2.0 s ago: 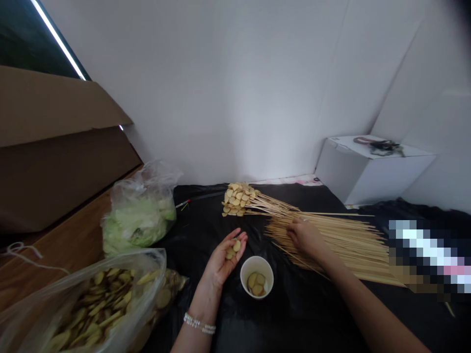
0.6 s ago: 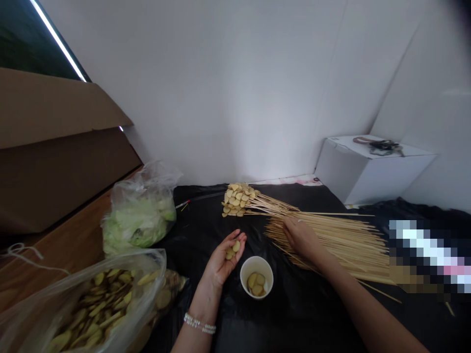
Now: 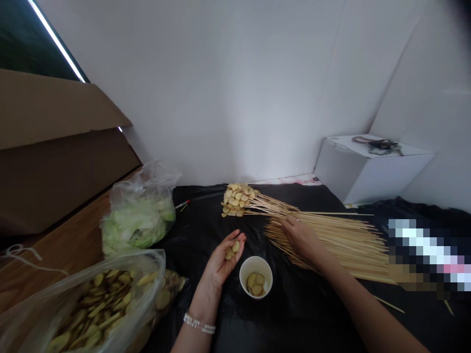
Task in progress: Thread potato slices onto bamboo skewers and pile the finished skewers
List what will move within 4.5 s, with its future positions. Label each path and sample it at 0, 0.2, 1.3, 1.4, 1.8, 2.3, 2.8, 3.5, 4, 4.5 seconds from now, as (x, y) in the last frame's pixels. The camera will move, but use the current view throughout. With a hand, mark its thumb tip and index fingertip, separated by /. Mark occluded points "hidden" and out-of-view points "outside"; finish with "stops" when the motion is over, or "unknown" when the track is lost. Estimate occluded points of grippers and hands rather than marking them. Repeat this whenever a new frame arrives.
bamboo skewer: hidden hidden hidden hidden (261, 230) (255, 238) (254, 240) stops
round potato slice: (235, 246) (236, 244) (240, 237) (240, 237) (240, 237) (238, 236) (240, 236) stops
left hand: (237, 244)/(237, 231) (235, 240)/(237, 230) (237, 240)/(237, 229) (237, 240)/(237, 230) (239, 241)/(237, 231) (238, 239)/(236, 233) (239, 239)/(238, 233) (242, 239)/(239, 235) (244, 239)/(240, 237) (246, 240)/(241, 237)
right hand: (284, 228)/(282, 228) (283, 228)/(281, 227) (278, 230)/(276, 229) (277, 231)/(275, 231) (276, 238)/(264, 229) (270, 244)/(258, 238) (269, 244)/(256, 238) (268, 248)/(258, 242) (263, 248)/(257, 248) (263, 248)/(257, 247)

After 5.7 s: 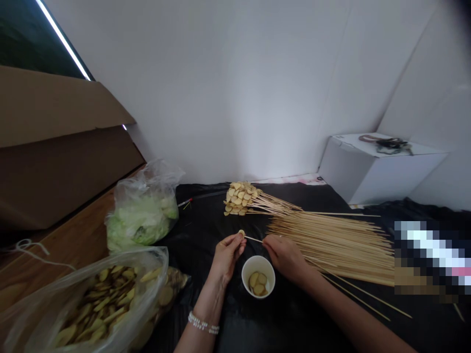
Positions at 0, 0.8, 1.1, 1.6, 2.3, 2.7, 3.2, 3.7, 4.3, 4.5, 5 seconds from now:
left hand: (244, 235)/(243, 235) (246, 237)/(246, 237) (248, 237)/(247, 238) (249, 239)/(249, 240) (240, 233)/(239, 233) (241, 233)/(239, 233) (242, 233)/(240, 234) (243, 234)/(242, 235) (246, 236)/(245, 237) (246, 237)/(245, 238) (234, 231)/(238, 231)

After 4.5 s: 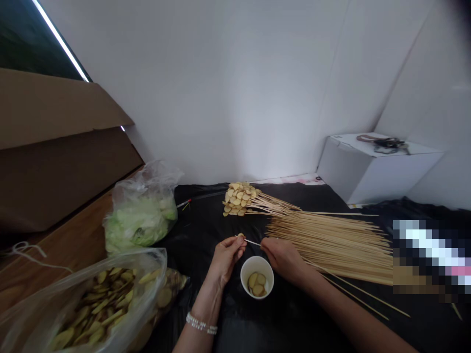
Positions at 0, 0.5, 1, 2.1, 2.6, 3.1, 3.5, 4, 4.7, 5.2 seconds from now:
bamboo skewer: (255, 243) (253, 242) (252, 242) (254, 244) (252, 243) (250, 233) stops
round potato slice: (241, 236) (235, 232) (238, 236) (249, 240) (248, 240) (255, 236) stops
small potato slice: hidden hidden hidden hidden hidden (235, 242) (236, 237) (235, 236) (232, 232) (228, 230)
left hand: (245, 238)/(244, 239) (233, 232)/(237, 231) (242, 235)/(243, 236) (250, 239)/(252, 245) (252, 241)/(254, 246) (233, 236)/(237, 226) (237, 243)/(237, 222) (233, 236)/(233, 227) (233, 236)/(232, 229) (228, 233)/(228, 229)

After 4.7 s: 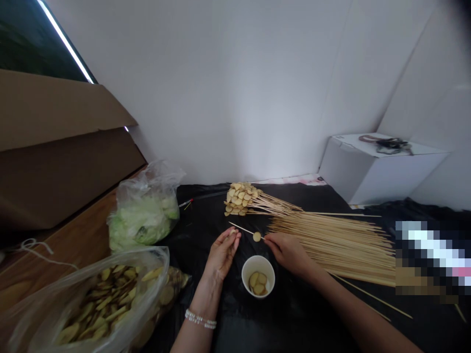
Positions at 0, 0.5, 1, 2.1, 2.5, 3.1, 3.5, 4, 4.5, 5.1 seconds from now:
left hand: (235, 236)/(233, 228) (229, 232)/(229, 228) stops

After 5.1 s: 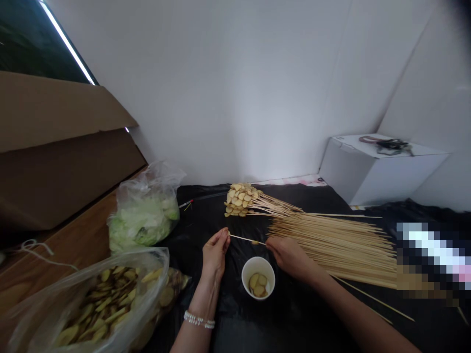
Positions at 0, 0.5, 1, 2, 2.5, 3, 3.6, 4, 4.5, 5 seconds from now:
small potato slice: (227, 232) (229, 234) (229, 234) (231, 234) (234, 234) (233, 234) (237, 235) (240, 236) stops
left hand: (228, 233)/(225, 230) (228, 234)/(226, 230) (228, 233)/(226, 229) (231, 234)/(230, 230) (235, 235)/(234, 231) (233, 234)/(233, 231) (240, 235)/(237, 234) (241, 235)/(240, 234) (243, 236)/(241, 234) (244, 236)/(243, 233)

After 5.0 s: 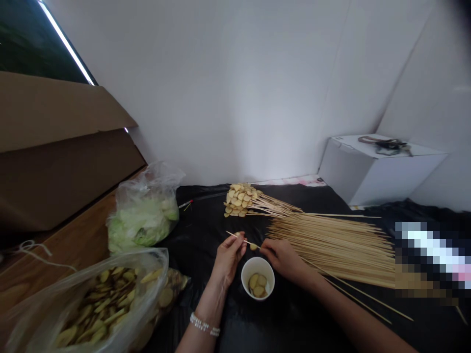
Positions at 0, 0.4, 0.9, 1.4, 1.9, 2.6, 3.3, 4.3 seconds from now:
bamboo skewer: (249, 243) (249, 243) (249, 244) (249, 240) (249, 240) (255, 233) stops
round potato slice: (253, 246) (253, 247) (252, 246) (253, 243) (254, 242) (260, 234) stops
small potato slice: (241, 236) (240, 237) (245, 239) (245, 238) (246, 239) (251, 231) stops
left hand: (244, 236)/(243, 234) (241, 237)/(240, 233) (248, 238)/(247, 236) (245, 238)/(244, 236) (246, 238)/(245, 237) (234, 234)/(238, 229) (239, 241)/(239, 227) (235, 236)/(235, 230)
right hand: (261, 249)/(263, 257) (262, 249)/(264, 257) (261, 249)/(263, 258) (263, 247)/(261, 251) (265, 248)/(264, 253) (272, 242)/(268, 245) stops

